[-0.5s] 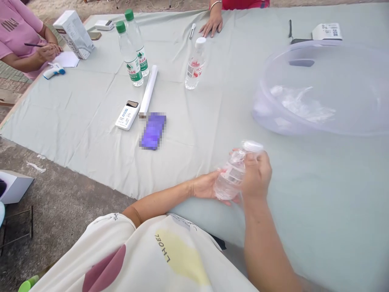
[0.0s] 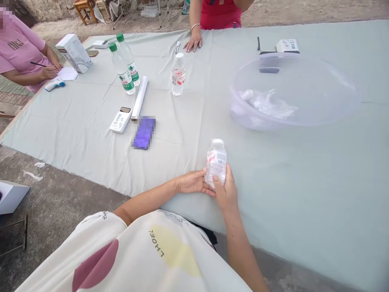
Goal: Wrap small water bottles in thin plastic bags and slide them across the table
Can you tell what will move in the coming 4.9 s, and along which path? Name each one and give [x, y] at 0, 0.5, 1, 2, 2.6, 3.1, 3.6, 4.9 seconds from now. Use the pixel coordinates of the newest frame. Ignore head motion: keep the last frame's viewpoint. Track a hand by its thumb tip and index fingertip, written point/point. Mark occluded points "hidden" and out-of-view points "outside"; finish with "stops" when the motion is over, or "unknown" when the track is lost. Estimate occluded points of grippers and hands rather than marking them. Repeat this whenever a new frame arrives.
small clear water bottle with white cap and red label: [216, 164] [217, 171] [216, 170] [214, 170] [214, 169] [208, 163] [203, 156] [206, 149]
left hand: [209, 166]/[223, 177] [200, 193]/[203, 179] [189, 185]/[191, 184] [151, 219]/[154, 224] [151, 218]/[151, 220] [151, 220]/[151, 222] [163, 201]/[161, 201] unknown
right hand: [213, 174]/[225, 161] [218, 186]/[223, 176] [202, 184]/[224, 171] [204, 184]/[224, 170] [204, 184]/[223, 170] [199, 176]/[216, 161] [234, 126]/[243, 106] [199, 153]/[214, 140]

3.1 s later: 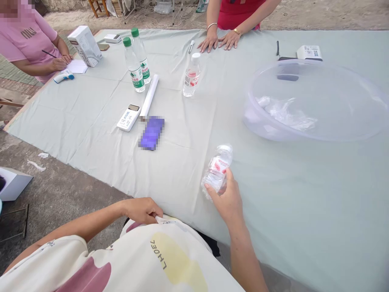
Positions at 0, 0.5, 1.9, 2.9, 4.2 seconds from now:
small clear water bottle with white cap and red label: [218, 170] [213, 163] [215, 155] [211, 67] [211, 67]
small clear water bottle with white cap and red label: [191, 76] [191, 76] [191, 76] [172, 77] [196, 145]
left hand: [154, 225]/[155, 226] [167, 205]/[165, 206] unknown
right hand: [206, 183]/[225, 168] [251, 135]/[261, 114] [208, 159]/[224, 146] [171, 86]/[174, 70] unknown

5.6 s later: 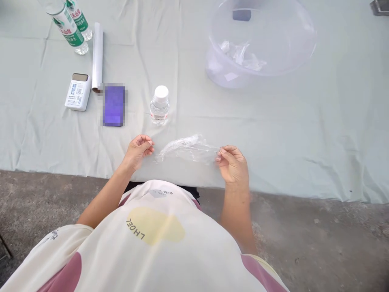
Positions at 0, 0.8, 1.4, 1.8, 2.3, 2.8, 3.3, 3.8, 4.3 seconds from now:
small clear water bottle with white cap and red label: [160, 106] [160, 106] [160, 106] [160, 106] [160, 106] [160, 106] [160, 106] [184, 88] [169, 143]
thin clear plastic bag: [185, 149] [192, 151] [184, 152] [180, 152] [175, 151] [188, 148] [185, 152] [182, 150] [194, 141]
left hand: [155, 143]/[151, 142] [178, 136]/[179, 140] [158, 134]/[153, 139] [147, 136]/[143, 134] [146, 143]/[147, 127] [162, 171]/[165, 146] [163, 174]/[160, 140] [162, 155]/[165, 136] [150, 148]/[148, 147]
right hand: [218, 151]/[224, 150] [197, 146]/[194, 148] [209, 144]/[206, 144] [211, 153]/[212, 145] [192, 125]/[194, 118] [214, 112]/[214, 112] [175, 118]/[184, 91] [174, 97]/[176, 87] [164, 142]/[176, 150]

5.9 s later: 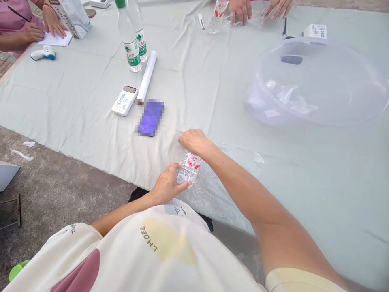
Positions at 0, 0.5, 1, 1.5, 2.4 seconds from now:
small clear water bottle with white cap and red label: [191, 163] [188, 152] [198, 156] [211, 161] [237, 188]
thin clear plastic bag: [216, 174] [209, 174] [219, 172] [225, 170] [236, 190]
left hand: [188, 183]/[181, 170] [183, 170]/[181, 162] [193, 180]/[199, 182] [216, 206]/[213, 194] [224, 191]/[227, 181]
right hand: [191, 144]/[185, 148] [199, 137]/[191, 140] [208, 158]/[207, 147] [233, 160]/[232, 151] [251, 186]/[257, 181]

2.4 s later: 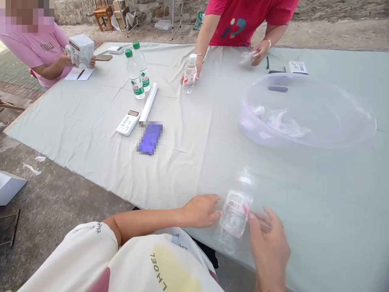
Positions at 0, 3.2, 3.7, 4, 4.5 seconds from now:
small clear water bottle with white cap and red label: [190, 75] [190, 75] [190, 75] [190, 76] [186, 124]
small clear water bottle with white cap and red label: [235, 213] hidden [224, 93] stops
thin clear plastic bag: [235, 215] hidden [226, 90] stops
left hand: [221, 215]/[224, 203] [197, 157]/[204, 161] [197, 157]/[205, 161] [197, 157]/[205, 161] [199, 161]/[205, 163]

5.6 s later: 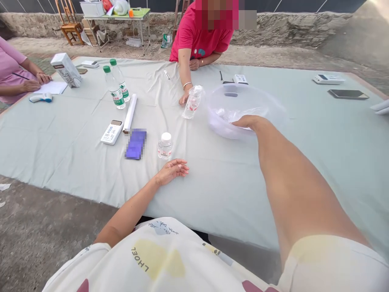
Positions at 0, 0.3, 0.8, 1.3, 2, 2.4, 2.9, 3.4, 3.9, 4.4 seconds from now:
thin clear plastic bag: [247, 109] [237, 105] [192, 173] [183, 174] [189, 180] [190, 189] [190, 186] [190, 190] [186, 199] [191, 184]
left hand: [183, 166]/[185, 164] [182, 164]/[185, 162] [186, 171]/[188, 175] [181, 181]/[175, 169] [180, 178]/[174, 178] [177, 181]/[175, 179] [175, 169]/[173, 175] [182, 180]/[182, 180] [184, 179]/[190, 179] [175, 169]/[175, 172]

